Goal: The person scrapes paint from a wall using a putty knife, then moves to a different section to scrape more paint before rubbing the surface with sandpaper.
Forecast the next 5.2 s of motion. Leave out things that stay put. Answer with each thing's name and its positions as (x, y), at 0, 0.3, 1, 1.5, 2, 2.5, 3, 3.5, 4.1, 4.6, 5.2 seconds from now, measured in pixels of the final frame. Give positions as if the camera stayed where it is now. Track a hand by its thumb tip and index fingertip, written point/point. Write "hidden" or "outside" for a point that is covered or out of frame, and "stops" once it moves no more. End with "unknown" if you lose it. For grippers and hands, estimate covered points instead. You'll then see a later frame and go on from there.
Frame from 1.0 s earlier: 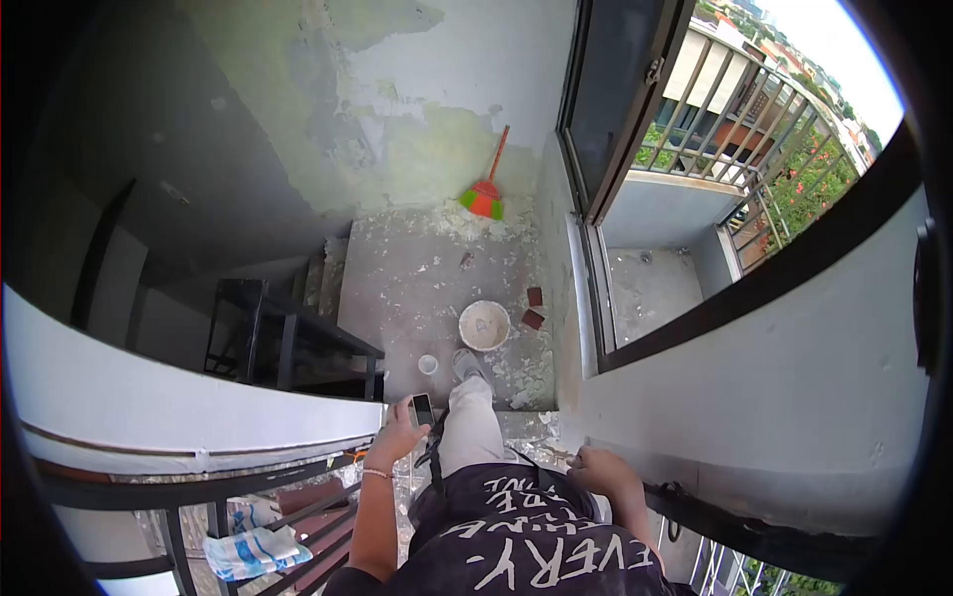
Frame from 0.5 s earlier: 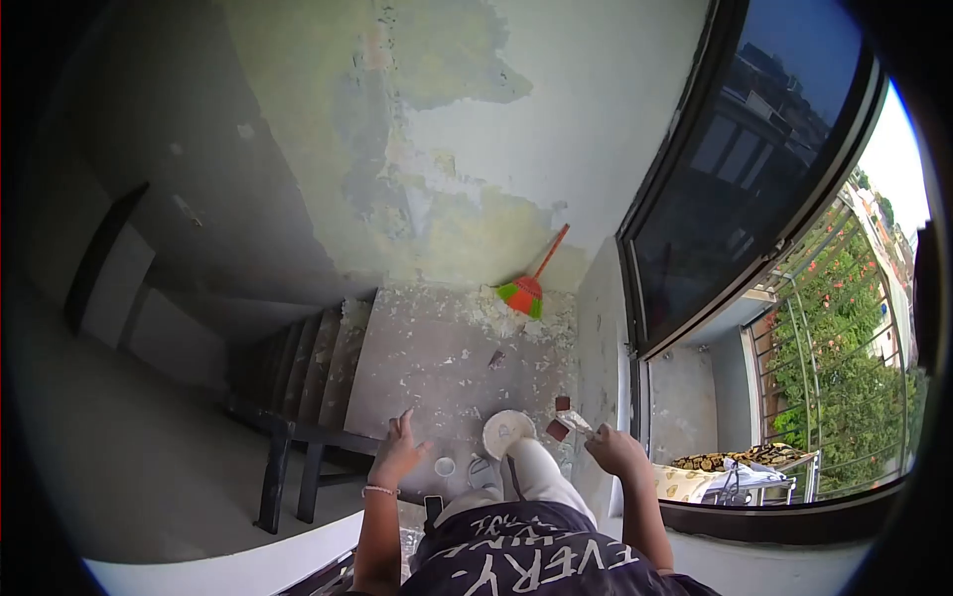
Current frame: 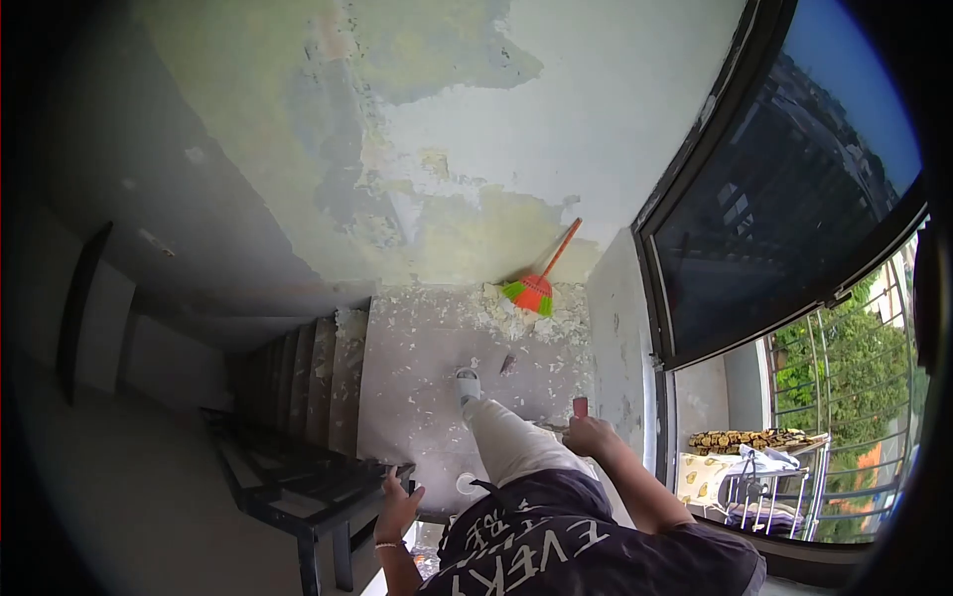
putty knife: (552, 428) (514, 377) (523, 466) hidden hidden hidden hidden hidden hidden hidden hidden
worn folded sandpaper: (508, 362) (508, 362) (508, 362) (508, 362) (521, 351) (537, 337) (514, 272) (414, 191) (402, 193) (394, 199) (389, 227)
left hand: (420, 488)/(390, 465) (396, 379)/(377, 353) (399, 225)/(391, 200) (421, 202)/(407, 187) (418, 204)/(407, 187) (425, 220)/(416, 199) (422, 250)/(428, 244) (384, 268)/(385, 267) (376, 279)/(378, 280) (393, 274)/(390, 268) (396, 228)/(393, 218)
right hand: (567, 437)/(574, 433) (527, 361)/(532, 363) (518, 442)/(515, 448) (528, 411)/(534, 414) (509, 354)/(520, 362) (531, 333)/(535, 334) (513, 273)/(519, 265) (414, 204)/(403, 198) (410, 202)/(396, 200) (403, 212)/(390, 209) (422, 185)/(417, 168)

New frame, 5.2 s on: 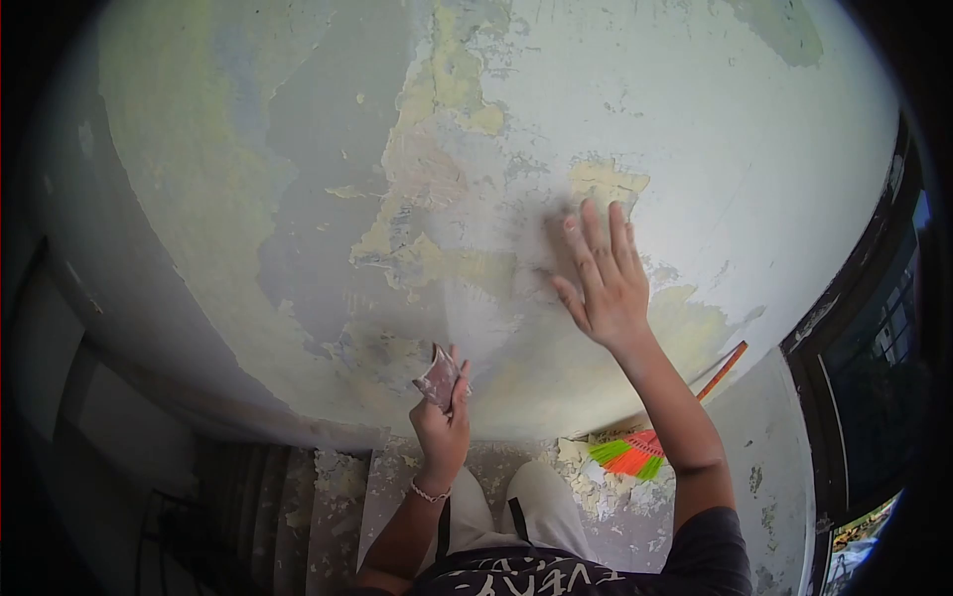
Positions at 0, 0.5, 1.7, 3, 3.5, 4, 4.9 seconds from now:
worn folded sandpaper: (438, 378) (555, 365) (454, 231) hidden hidden hidden (626, 286)
left hand: (459, 385)/(450, 357) (543, 360)/(566, 341) (488, 251)/(462, 211) (501, 304)/(518, 275) unknown
right hand: (557, 276)/(566, 218) (564, 245)/(570, 196) (566, 243)/(568, 196) (596, 574)/(595, 566) unknown

